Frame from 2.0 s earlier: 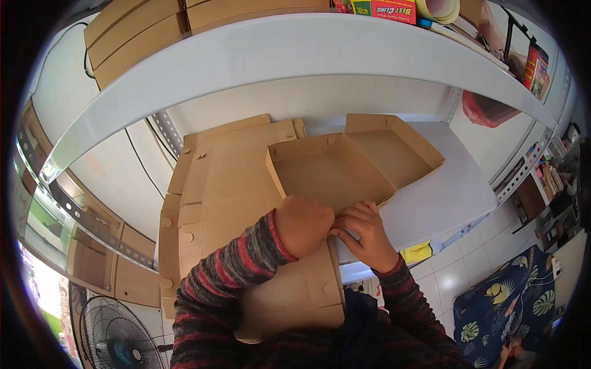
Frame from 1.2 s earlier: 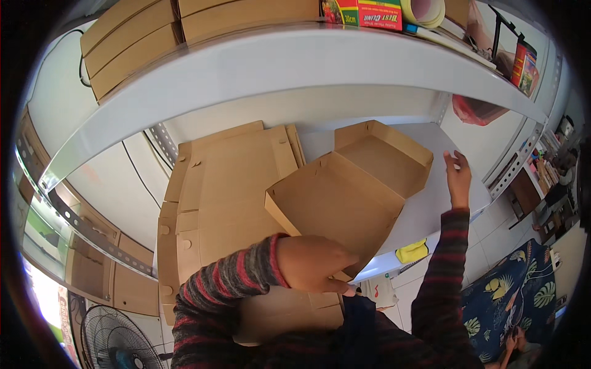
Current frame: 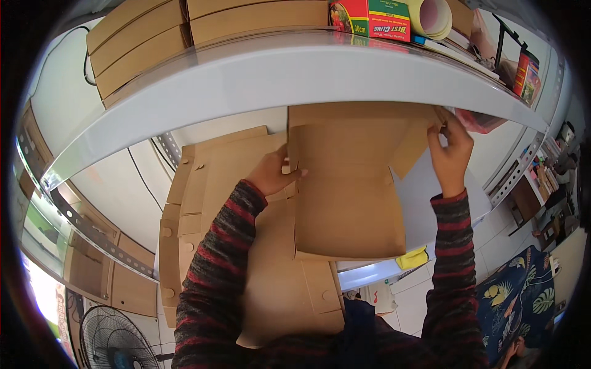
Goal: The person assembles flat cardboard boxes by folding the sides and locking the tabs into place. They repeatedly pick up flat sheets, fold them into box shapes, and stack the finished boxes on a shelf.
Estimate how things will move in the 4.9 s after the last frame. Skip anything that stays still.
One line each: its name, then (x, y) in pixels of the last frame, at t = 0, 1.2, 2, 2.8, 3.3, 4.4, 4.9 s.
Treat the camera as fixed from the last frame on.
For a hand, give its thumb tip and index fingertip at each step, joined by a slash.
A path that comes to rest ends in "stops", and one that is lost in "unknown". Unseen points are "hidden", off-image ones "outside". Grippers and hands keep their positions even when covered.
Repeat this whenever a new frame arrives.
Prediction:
brown cardboard box with lid: (353, 177) (352, 211) (365, 176) (374, 168) (370, 165) (532, 90) outside
left hand: (299, 167)/(296, 154) (310, 177)/(306, 162) (345, 186)/(322, 140) (354, 193)/(359, 176) (359, 203)/(352, 173) (324, 166)/(329, 168) (342, 177)/(343, 174)
right hand: (433, 124)/(438, 102) (382, 266)/(395, 232) (388, 227)/(412, 202) (374, 203)/(412, 173) (365, 206)/(400, 174) unknown

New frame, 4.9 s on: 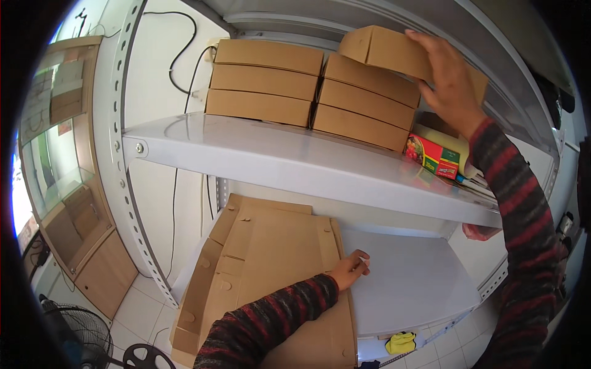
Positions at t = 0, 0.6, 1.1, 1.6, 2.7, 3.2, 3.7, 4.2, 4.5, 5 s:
brown cardboard box with lid: (411, 63) (379, 55) (369, 52) (370, 49) hidden hidden hidden hidden hidden hidden
flat die-cut cardboard sheet: (279, 275) (279, 275) (279, 275) (279, 275) (272, 294) (270, 296) (275, 293) (318, 299) (382, 291) (392, 295)
left hand: (367, 263)/(367, 261) (368, 265)/(368, 259) (367, 269)/(369, 261) (362, 265)/(361, 257) (203, 297)/(194, 282) (210, 308)/(201, 288) (209, 303)/(197, 292) (220, 313)/(216, 306) (233, 322)/(230, 310) (340, 349)/(379, 324)
right hand: (419, 74)/(408, 34) (379, 60)/(363, 33) (370, 54)/(355, 29) (383, 47)/(377, 36) (341, 333)/(347, 313) (334, 341)/(344, 314) (334, 324)/(339, 304) (375, 293)/(377, 279) (443, 296)/(444, 286) (456, 312)/(448, 306)

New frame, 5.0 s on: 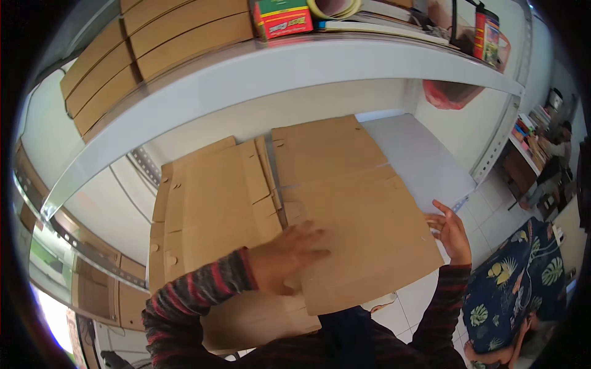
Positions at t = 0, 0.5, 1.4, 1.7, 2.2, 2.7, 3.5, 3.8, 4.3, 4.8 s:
flat die-cut cardboard sheet: (349, 205) (352, 204) (352, 192) (350, 194) (345, 188) (344, 191) (341, 194) (349, 162) (340, 181) (340, 180)
left hand: (294, 290)/(329, 251) (308, 309)/(353, 289) (355, 285)/(367, 261) (347, 276)/(378, 250) (347, 280)/(360, 256) (355, 279)/(367, 252) (339, 244)/(341, 224) (274, 125)/(279, 119) (290, 174)/(288, 153) (293, 182)/(290, 161)
right hand: (443, 212)/(435, 202) (430, 251)/(440, 226) (428, 235)/(451, 219) (404, 249)/(403, 249) (394, 251)/(384, 266) (446, 233)/(445, 226) (428, 206)/(434, 184) (402, 183)/(409, 173) (390, 195)/(402, 170) (329, 245)/(342, 217)

